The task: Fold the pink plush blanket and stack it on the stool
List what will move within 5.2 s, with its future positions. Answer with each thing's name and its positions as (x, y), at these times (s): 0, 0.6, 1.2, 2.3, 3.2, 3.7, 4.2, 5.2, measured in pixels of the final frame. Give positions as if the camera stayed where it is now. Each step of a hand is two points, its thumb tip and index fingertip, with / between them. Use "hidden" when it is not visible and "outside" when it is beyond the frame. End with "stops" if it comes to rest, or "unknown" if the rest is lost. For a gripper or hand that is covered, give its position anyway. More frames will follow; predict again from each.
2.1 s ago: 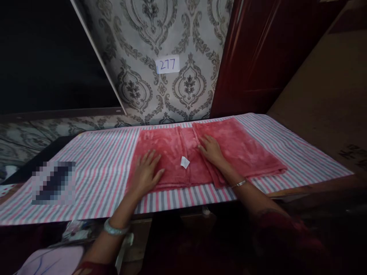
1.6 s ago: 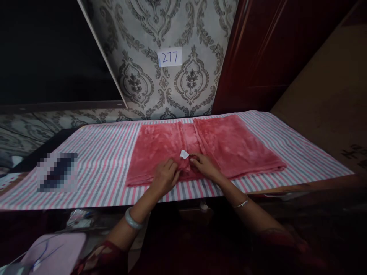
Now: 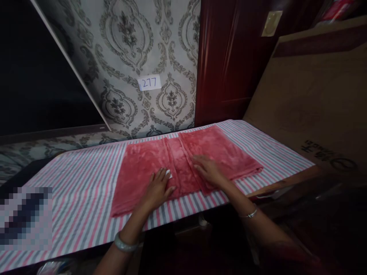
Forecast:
pink plush blanket: (181, 166) (183, 165) (183, 166) (179, 167) (176, 165) (180, 166) (179, 167) (148, 174)
left hand: (173, 186)/(171, 175) (172, 178)/(171, 177) (171, 179)/(171, 178) (189, 142)/(188, 135) (206, 151)/(203, 141) (205, 158)/(204, 146) (202, 171)/(202, 159) (120, 163)/(130, 163)
right hand: (194, 167)/(189, 160) (206, 169)/(204, 168) (202, 177)/(200, 178) (187, 177)/(187, 162) (222, 149)/(221, 141) (235, 152)/(237, 143) (241, 155)/(241, 155) (144, 166)/(142, 166)

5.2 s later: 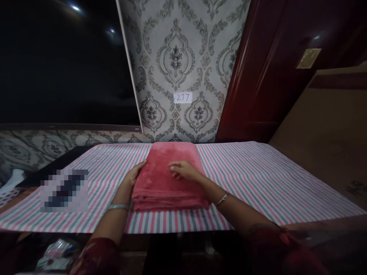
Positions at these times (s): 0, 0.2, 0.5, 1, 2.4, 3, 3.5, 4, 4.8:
pink plush blanket: (171, 175) (173, 175) (173, 174) (172, 174) (210, 175) (210, 171) (190, 170) (186, 187) (184, 188)
left hand: (148, 160)/(155, 162) (154, 162)/(157, 159) (152, 164)/(151, 157) (157, 157)/(155, 157) (177, 164)/(176, 166) (176, 159)/(176, 158) (155, 177)/(152, 170) (153, 166)/(152, 171) (157, 158)/(154, 159)
right hand: (171, 167)/(168, 166) (197, 160)/(195, 157) (198, 165)/(199, 162) (196, 174)/(194, 168) (248, 187)/(242, 180) (249, 174)/(242, 165) (233, 179)/(227, 164) (224, 167)/(221, 163) (209, 153)/(205, 153)

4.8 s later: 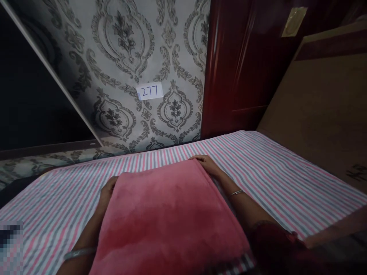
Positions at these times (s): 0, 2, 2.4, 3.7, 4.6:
pink plush blanket: (166, 218) (176, 221) (177, 219) (172, 212) (171, 218)
left hand: (125, 184)/(122, 185) (126, 189)/(127, 189) (120, 181)/(121, 184) (154, 229)/(150, 202) (115, 270)/(141, 240)
right hand: (193, 160)/(189, 161) (197, 165)/(202, 168) unknown

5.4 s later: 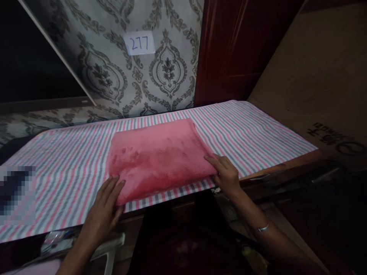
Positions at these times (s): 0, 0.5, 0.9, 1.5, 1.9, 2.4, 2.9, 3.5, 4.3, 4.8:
pink plush blanket: (159, 159) (156, 162) (155, 161) (151, 154) (152, 155) (157, 153) (152, 160) (148, 151) (152, 158) (154, 156)
left hand: (121, 200)/(125, 181) (104, 179)/(107, 174) (115, 165)/(115, 161) (106, 144)/(94, 132) (117, 148)/(114, 146) (169, 125)/(163, 121) (170, 129)/(165, 123) (168, 127)/(164, 121) (170, 129)/(165, 122) (167, 125)/(164, 122)
right hand: (215, 172)/(203, 157) (215, 153)/(207, 150) (200, 148)/(198, 145) (194, 134)/(195, 118) (189, 142)/(188, 135) (185, 125)/(182, 128) (181, 124)/(182, 121) (181, 122)/(179, 113) (183, 122)/(183, 122) (183, 121)/(185, 118)

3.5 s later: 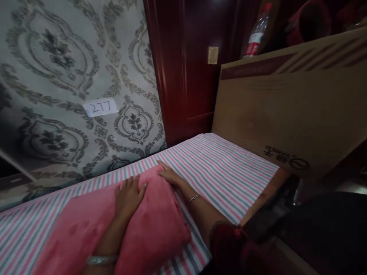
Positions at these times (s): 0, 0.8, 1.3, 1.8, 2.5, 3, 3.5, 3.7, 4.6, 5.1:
pink plush blanket: (118, 228) (125, 238) (128, 232) (122, 238) (124, 240) (132, 238) (136, 234) (138, 237) (138, 237) (132, 242)
left hand: (144, 183)/(139, 175) (146, 185)/(140, 177) (142, 182)/(138, 177) (49, 262)/(54, 254) outside unknown
right hand: (157, 173)/(155, 162) (160, 173)/(161, 171) (160, 171)/(162, 165) (171, 198)/(165, 190) (178, 232)/(175, 197) (187, 223)/(185, 195) (138, 185)/(143, 180) (142, 188)/(145, 182) (141, 188)/(140, 181) (129, 205)/(123, 194)

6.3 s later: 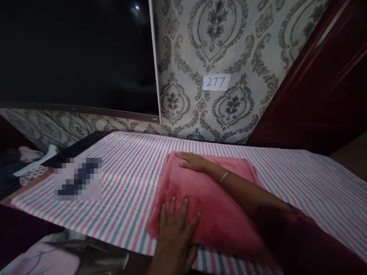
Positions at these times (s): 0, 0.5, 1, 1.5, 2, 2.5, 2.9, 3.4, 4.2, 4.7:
pink plush blanket: (209, 200) (209, 202) (204, 198) (210, 197) (210, 189) (208, 192) (210, 197) (211, 197) (209, 195) (206, 195)
left hand: (190, 237)/(200, 212) (190, 239)/(200, 212) (187, 232)/(199, 210) (227, 193)/(234, 185) (246, 174)/(249, 164) (247, 173)/(249, 163) (247, 180)/(256, 170) (247, 199)/(259, 186) (229, 175)/(236, 168) (209, 168)/(208, 155)
right hand: (179, 165)/(175, 155) (170, 176)/(164, 163) (169, 165)/(167, 153) (224, 237)/(210, 203) (225, 237)/(214, 201) (224, 233)/(215, 199) (233, 244)/(219, 209) (231, 259)/(221, 215) (209, 227)/(198, 203) (215, 205)/(206, 188)

